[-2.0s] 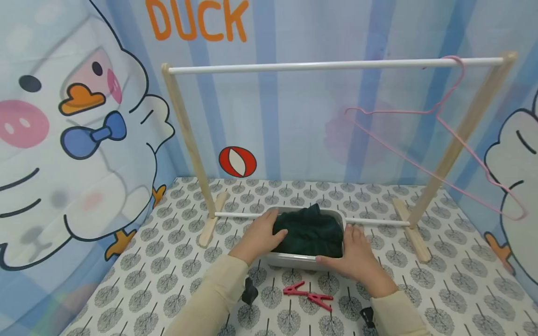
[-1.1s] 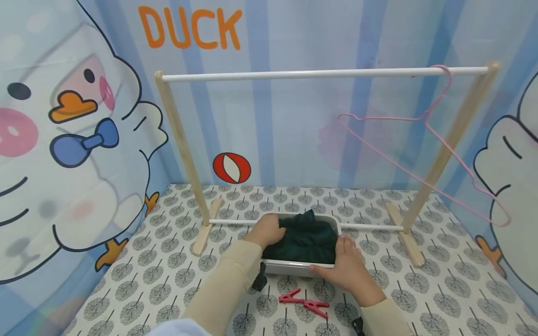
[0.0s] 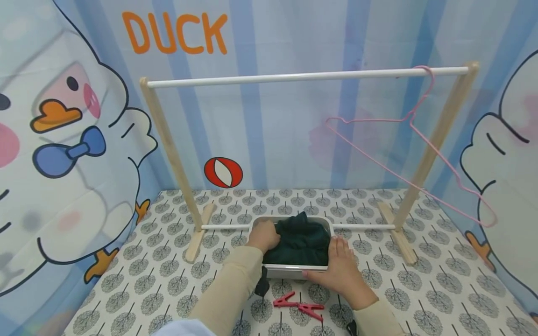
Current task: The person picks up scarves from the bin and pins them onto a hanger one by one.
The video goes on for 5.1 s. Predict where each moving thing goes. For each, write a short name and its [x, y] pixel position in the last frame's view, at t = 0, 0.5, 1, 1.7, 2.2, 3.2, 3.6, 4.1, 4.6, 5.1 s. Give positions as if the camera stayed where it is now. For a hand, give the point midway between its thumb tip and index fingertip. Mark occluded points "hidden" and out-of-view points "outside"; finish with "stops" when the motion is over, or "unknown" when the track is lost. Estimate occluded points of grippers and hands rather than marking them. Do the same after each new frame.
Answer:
dark green scarf: [299, 242] [298, 241] [296, 235] [296, 233] [294, 228] [286, 222] [284, 219] [283, 219] [280, 221] [281, 223]
left hand: [275, 228] [276, 224] [277, 216] [281, 207] [280, 201] [279, 187] [276, 182] [274, 182] [272, 185] [273, 187]

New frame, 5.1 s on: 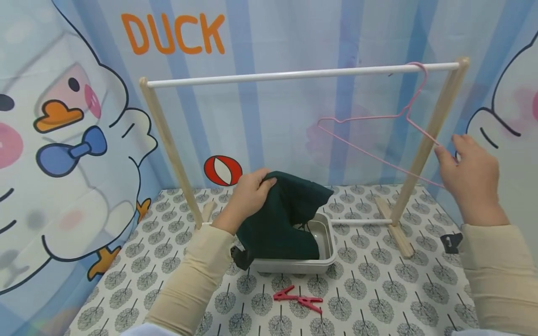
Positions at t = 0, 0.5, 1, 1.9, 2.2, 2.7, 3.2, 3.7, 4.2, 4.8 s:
dark green scarf: [279, 217] [280, 218] [280, 218] [279, 218] [280, 217] [280, 214] [282, 210] [282, 204] [275, 207] [281, 203]
pink wire hanger: [406, 114] [401, 114] [397, 114] [389, 114] [393, 105] [373, 135] [344, 161] [317, 179] [308, 184] [306, 190]
left hand: [272, 183] [273, 185] [273, 185] [273, 185] [273, 184] [273, 180] [278, 169] [275, 159] [262, 158] [268, 151]
right hand: [432, 142] [428, 156] [432, 156] [420, 163] [424, 159] [404, 179] [375, 198] [349, 212] [339, 221] [338, 225]

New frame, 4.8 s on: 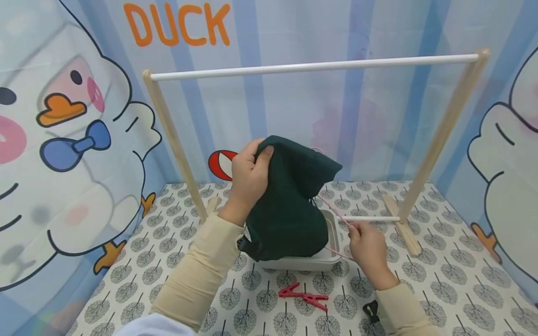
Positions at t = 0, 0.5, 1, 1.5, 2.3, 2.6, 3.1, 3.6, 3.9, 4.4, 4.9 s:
dark green scarf: [286, 201] [282, 210] [280, 220] [281, 229] [283, 234] [288, 233] [278, 234] [275, 235] [277, 234] [281, 235] [283, 230]
pink wire hanger: [311, 187] [308, 185] [316, 175] [307, 171] [311, 171] [313, 164] [293, 167] [289, 168] [287, 167] [288, 162] [302, 145]
left hand: [273, 148] [261, 158] [254, 171] [249, 183] [242, 179] [250, 178] [316, 213] [319, 223] [313, 211] [311, 207] [322, 228]
right hand: [343, 223] [342, 222] [348, 217] [347, 215] [353, 211] [355, 204] [345, 200] [342, 200] [339, 199] [339, 193] [349, 185]

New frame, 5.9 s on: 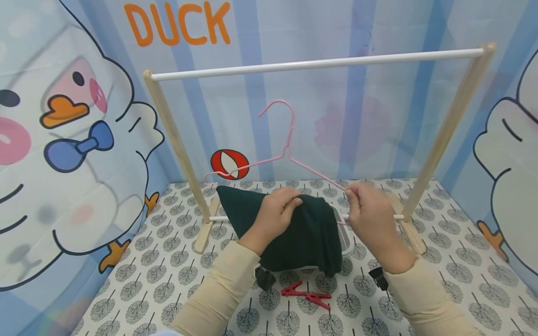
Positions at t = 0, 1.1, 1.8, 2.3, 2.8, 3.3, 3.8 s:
dark green scarf: [290, 229] [302, 232] [295, 234] [297, 233] [297, 233] [301, 235] [313, 229]
pink wire hanger: [286, 154] [305, 142] [298, 150] [306, 142] [304, 143] [302, 144] [309, 131]
left hand: [301, 195] [245, 195] [243, 191] [242, 191] [240, 196] [244, 200] [207, 177]
right hand: [340, 189] [356, 182] [352, 186] [357, 184] [356, 184] [356, 181] [370, 167]

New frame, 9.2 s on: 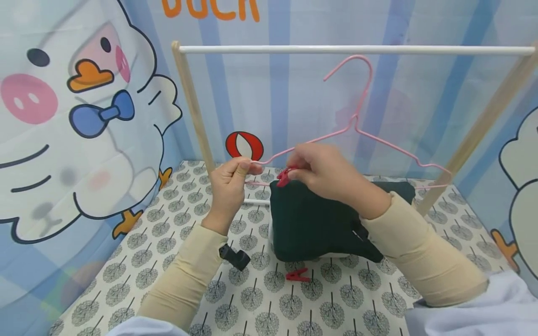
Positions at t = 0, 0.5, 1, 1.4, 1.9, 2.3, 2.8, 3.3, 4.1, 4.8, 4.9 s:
dark green scarf: [336, 220] [338, 219] [341, 222] [333, 215] [327, 203] [328, 205] [330, 203] [330, 203] [324, 207] stops
pink wire hanger: [354, 122] [358, 123] [364, 123] [340, 119] [326, 109] [326, 109] [326, 108] [325, 107] [319, 111] [323, 115] [324, 114]
red clothespin: [285, 177] [280, 183] [277, 185] [269, 178] [262, 174] [261, 174] [261, 173] [261, 174] [255, 176] stops
red clothespin: [297, 276] [297, 276] [297, 276] [297, 276] [297, 276] [297, 276] [298, 275] [300, 275] [355, 261] [412, 167] [404, 167]
left hand: [256, 163] [254, 164] [257, 164] [248, 164] [241, 163] [240, 162] [240, 162] [239, 162] [233, 164] stops
right hand: [287, 174] [281, 179] [275, 183] [280, 173] [299, 234] [303, 266] [303, 270] [305, 271] [343, 252] [404, 167] [397, 165]

